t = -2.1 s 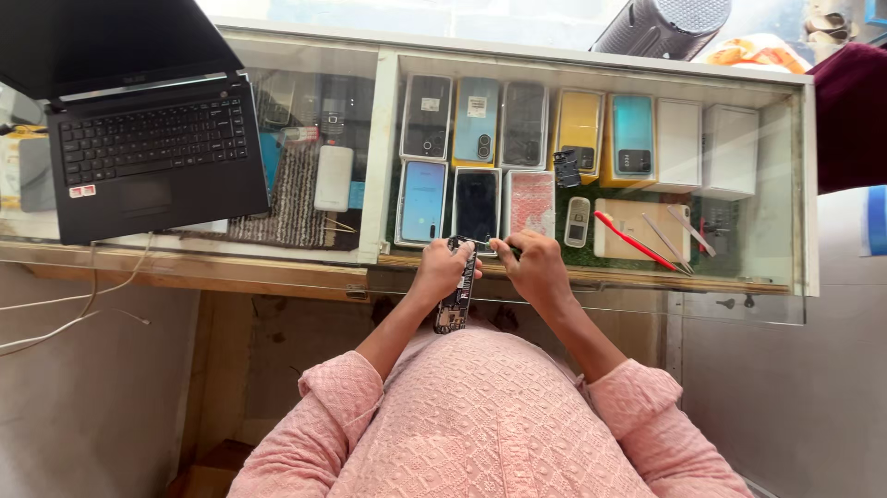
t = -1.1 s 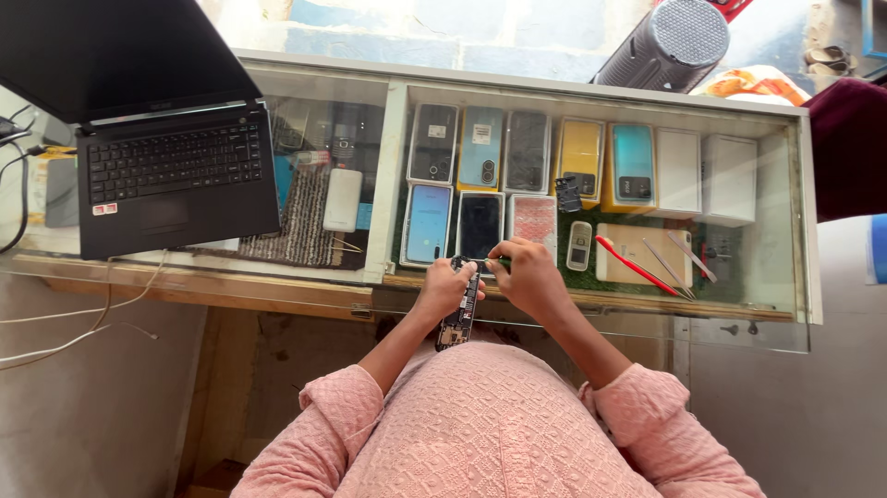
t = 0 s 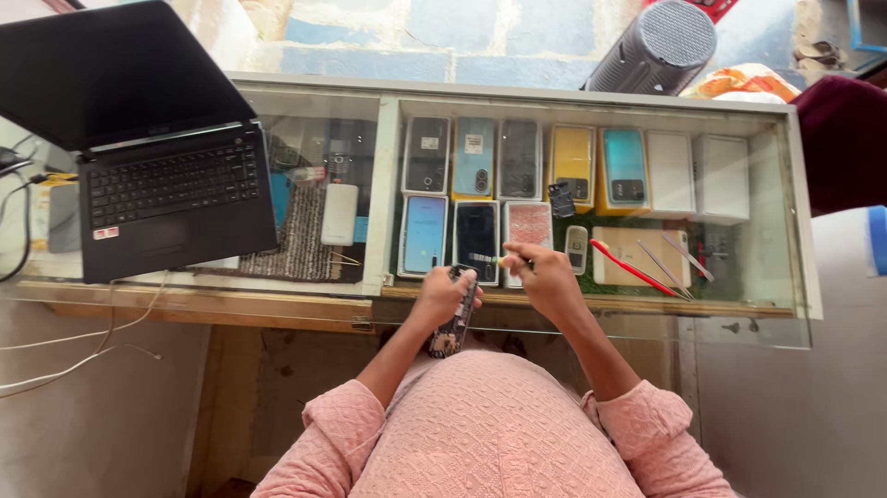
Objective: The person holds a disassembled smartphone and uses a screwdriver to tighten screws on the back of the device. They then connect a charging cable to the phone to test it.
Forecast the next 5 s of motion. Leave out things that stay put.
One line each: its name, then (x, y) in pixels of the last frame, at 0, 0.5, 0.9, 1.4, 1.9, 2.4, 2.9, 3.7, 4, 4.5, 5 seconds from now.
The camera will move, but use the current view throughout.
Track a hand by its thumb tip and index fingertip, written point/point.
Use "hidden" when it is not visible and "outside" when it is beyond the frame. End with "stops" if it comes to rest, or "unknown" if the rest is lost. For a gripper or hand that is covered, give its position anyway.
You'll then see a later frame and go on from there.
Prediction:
disassembled black smartphone: (456, 315) (461, 270) (493, 268) (504, 284) (461, 294) (455, 305) (462, 318) (477, 318) (479, 320) (479, 321) (489, 320)
green and yellow screwdriver: (504, 261) (530, 287) (554, 283) (578, 255) (588, 241) (567, 212) (592, 197) (618, 256) (576, 263) (548, 252) (528, 263)
small black phone cover plate: (560, 199) (560, 199) (560, 199) (560, 199) (560, 199) (559, 200) (578, 190) (563, 250) (516, 267) (498, 268) (490, 277)
left hand: (481, 265)/(481, 278) (434, 230)/(451, 214) (450, 242)/(458, 226) (459, 265)/(482, 267) (457, 284)/(467, 268) (445, 264)/(460, 268) (450, 277)/(467, 276) (467, 265)/(479, 274) (469, 264)/(485, 276) (440, 267)/(493, 274) (467, 289)/(494, 285)
right hand: (507, 256)/(503, 240) (512, 291)/(502, 293) (525, 283)/(526, 293) (552, 253)/(547, 265) (561, 231)/(560, 233) (536, 206)/(566, 191) (588, 178)/(591, 179) (587, 252)/(582, 249) (538, 259)/(537, 249) (512, 254)/(512, 247) (493, 271)/(503, 253)

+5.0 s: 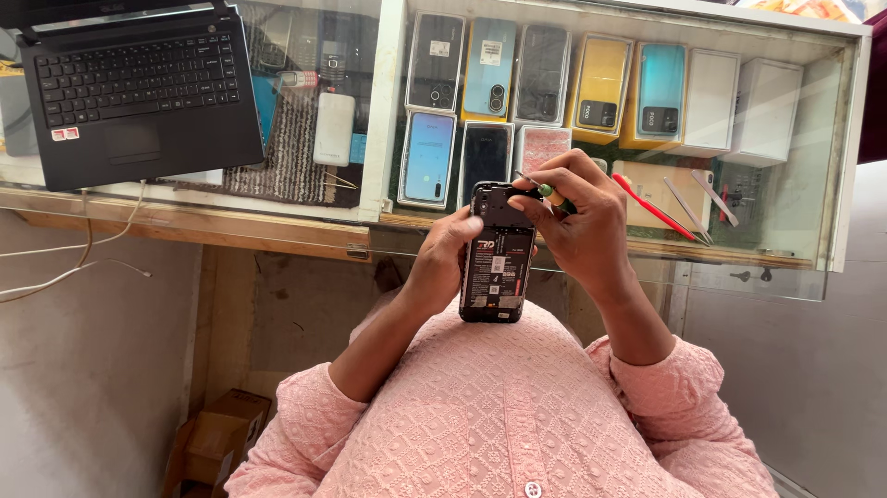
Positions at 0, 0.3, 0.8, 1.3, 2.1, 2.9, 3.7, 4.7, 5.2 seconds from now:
disassembled black smartphone: (498, 255) (498, 255) (501, 256) (505, 258) (493, 250) (472, 242) (448, 251) (465, 258) (468, 260)
green and yellow screwdriver: (550, 194) (548, 199) (562, 197) (575, 196) (560, 198) (560, 198) (577, 186) (524, 197) (536, 188)
small black phone cover plate: (504, 208) (505, 208) (508, 209) (517, 215) (496, 203) (463, 200) (435, 203) (457, 211) (464, 217)
left hand: (476, 220)/(506, 217) (486, 227)/(509, 221) (494, 226)/(513, 227) (508, 225)/(507, 245) (494, 212)/(503, 216) (471, 190)/(487, 175) (443, 194)/(460, 171) (472, 204)/(490, 182) (483, 213)/(497, 185)
right hand: (509, 201)/(522, 180) (511, 201)/(529, 183) (520, 204)/(530, 183) (524, 207)/(533, 198) (530, 208)/(527, 210) (531, 194)/(525, 196) (560, 177)/(569, 173) (490, 195)/(498, 189) (500, 199)/(501, 195)

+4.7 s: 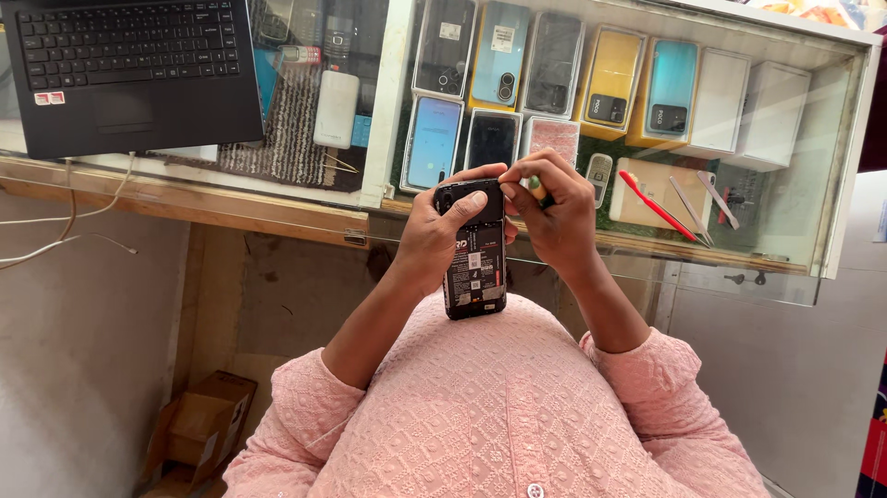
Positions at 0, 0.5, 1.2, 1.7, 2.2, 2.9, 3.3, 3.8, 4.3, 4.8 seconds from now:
disassembled black smartphone: (473, 249) (476, 251) (470, 257) (457, 249) (458, 239) (460, 243) (464, 251) stops
green and yellow screwdriver: (536, 190) (548, 182) (544, 182) (551, 202) (527, 202) (528, 202) (531, 212) stops
small black phone cover plate: (468, 201) (475, 207) (469, 211) (449, 203) (449, 195) (462, 199) (476, 209) stops
left hand: (484, 194)/(502, 172) (495, 204)/(509, 176) (487, 206)/(503, 179) (444, 197)/(482, 176) (454, 203)/(476, 175) (474, 209)/(490, 191) (489, 211)/(503, 207) stops
right hand: (502, 186)/(510, 180) (511, 190)/(512, 187) (508, 192)/(508, 189) (557, 192)/(533, 177) (525, 205)/(531, 195) (519, 199)/(533, 197) (526, 197)/(536, 205) (529, 207)/(538, 218) (526, 207)/(536, 215) (524, 206)/(532, 213)

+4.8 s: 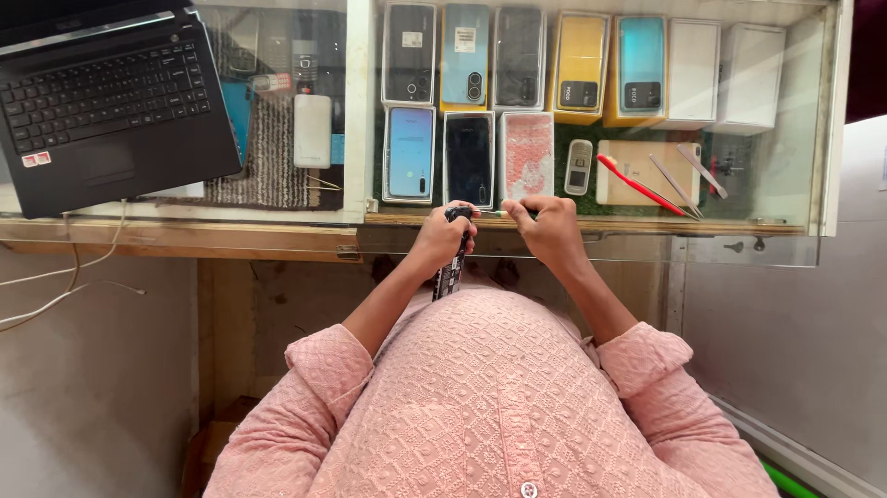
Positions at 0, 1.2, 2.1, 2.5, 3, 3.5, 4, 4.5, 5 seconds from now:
disassembled black smartphone: (450, 257) (442, 238) (493, 271) (491, 270) (497, 268) (501, 267) (488, 257) (476, 207) (473, 204)
green and yellow screwdriver: (513, 213) (574, 124) (524, 168) (521, 170) (540, 175) (536, 167) (583, 150) (536, 218) (530, 217)
small black phone cover plate: (459, 214) (437, 188) (514, 217) (514, 217) (522, 214) (530, 214) (508, 205) (475, 191) (473, 192)
left hand: (468, 218)/(483, 213) (443, 177)/(467, 164) (529, 221)/(544, 224) (529, 221)/(545, 226) (540, 220)/(554, 227) (542, 225)/(555, 228) (498, 182)/(535, 177) (493, 180)/(504, 157) (487, 185)/(495, 161)
right hand: (505, 203)/(515, 208) (552, 115)/(560, 114) (508, 189)/(509, 187) (503, 191)/(504, 186) (515, 194)/(511, 176) (520, 191)/(517, 186) (597, 161)/(583, 132) (537, 228)/(548, 206) (536, 226)/(545, 210)

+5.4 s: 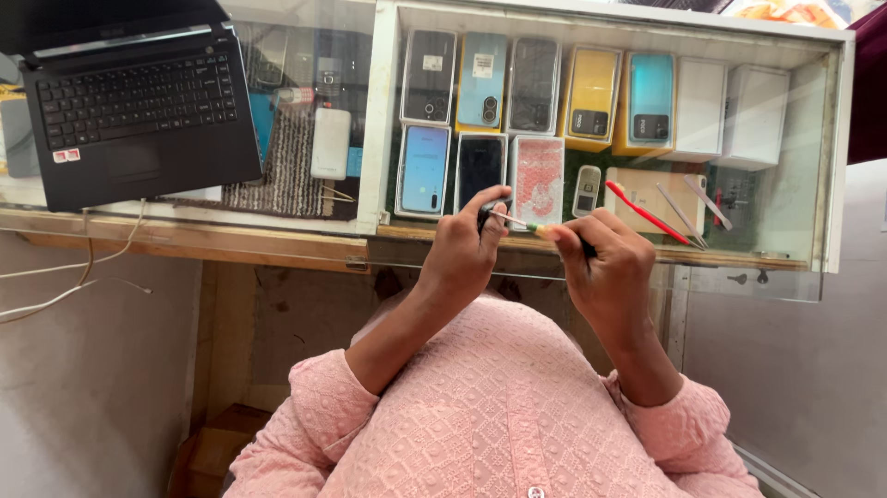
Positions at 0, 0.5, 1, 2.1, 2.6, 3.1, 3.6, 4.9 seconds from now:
disassembled black smartphone: (489, 219) (493, 215) (496, 213) (495, 218) (499, 223) (449, 238) (464, 259) (474, 266)
green and yellow screwdriver: (545, 232) (546, 229) (549, 225) (552, 233) (557, 233) (637, 188) (576, 183) (512, 241)
small black phone cover plate: (489, 214) (493, 211) (496, 209) (496, 214) (500, 219) (439, 192) (457, 210) (469, 213)
left hand: (505, 210)/(508, 189) (507, 208)/(510, 191) (510, 204)/(512, 188) (510, 212)/(513, 197) (512, 219)/(515, 205) (421, 172)/(455, 165) (432, 194)/(486, 191) (462, 232)/(463, 223)
right hand: (543, 226)/(556, 229) (547, 223)/(554, 224) (547, 219)/(559, 225) (542, 235)/(552, 219) (545, 239)/(557, 220) (627, 194)/(631, 181) (560, 178)/(573, 169) (488, 239)/(492, 227)

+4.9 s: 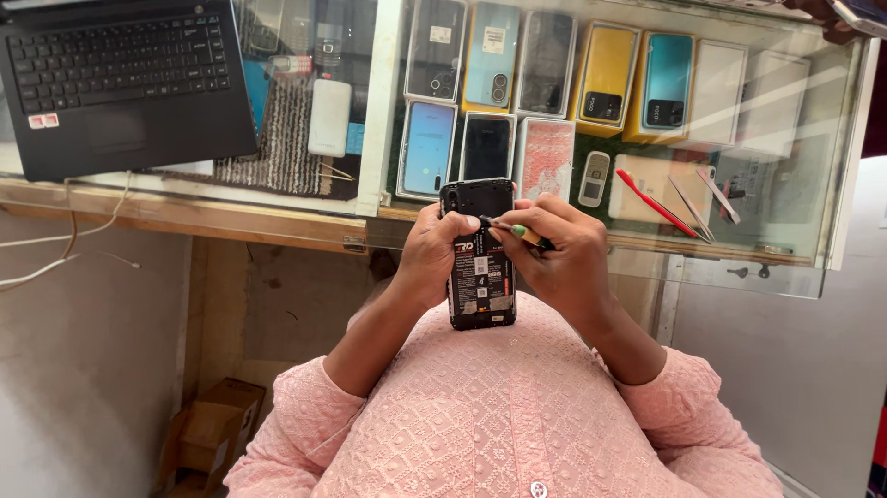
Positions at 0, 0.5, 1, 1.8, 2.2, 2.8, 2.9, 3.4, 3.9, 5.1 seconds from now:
disassembled black smartphone: (480, 255) (484, 261) (483, 263) (472, 244) (470, 220) (466, 210) (467, 212) (465, 215) (471, 218) (448, 218)
green and yellow screwdriver: (524, 232) (514, 238) (543, 221) (536, 256) (528, 251) (524, 234) (534, 241) (533, 241) (538, 240) (589, 175)
small black phone cover plate: (477, 199) (484, 207) (485, 211) (468, 206) (471, 210) (468, 203) (469, 206) (466, 206) (472, 209) (438, 173)
left hand: (468, 219)/(469, 209) (468, 230)/(471, 218) (486, 237)/(504, 221) (477, 225)/(499, 201) (482, 224)/(489, 188) (475, 219)/(487, 186) (478, 218)/(490, 188) (477, 222)/(491, 199) (480, 225)/(494, 206) (455, 187)/(461, 164)
right hand: (499, 229)/(504, 217) (498, 239)/(494, 220) (514, 224)/(515, 215) (532, 264)/(540, 242) (529, 262)/(536, 244) (531, 226)/(542, 234) (522, 247)/(535, 233) (522, 248)/(533, 234) (525, 244)/(537, 233) (588, 185)/(584, 158)

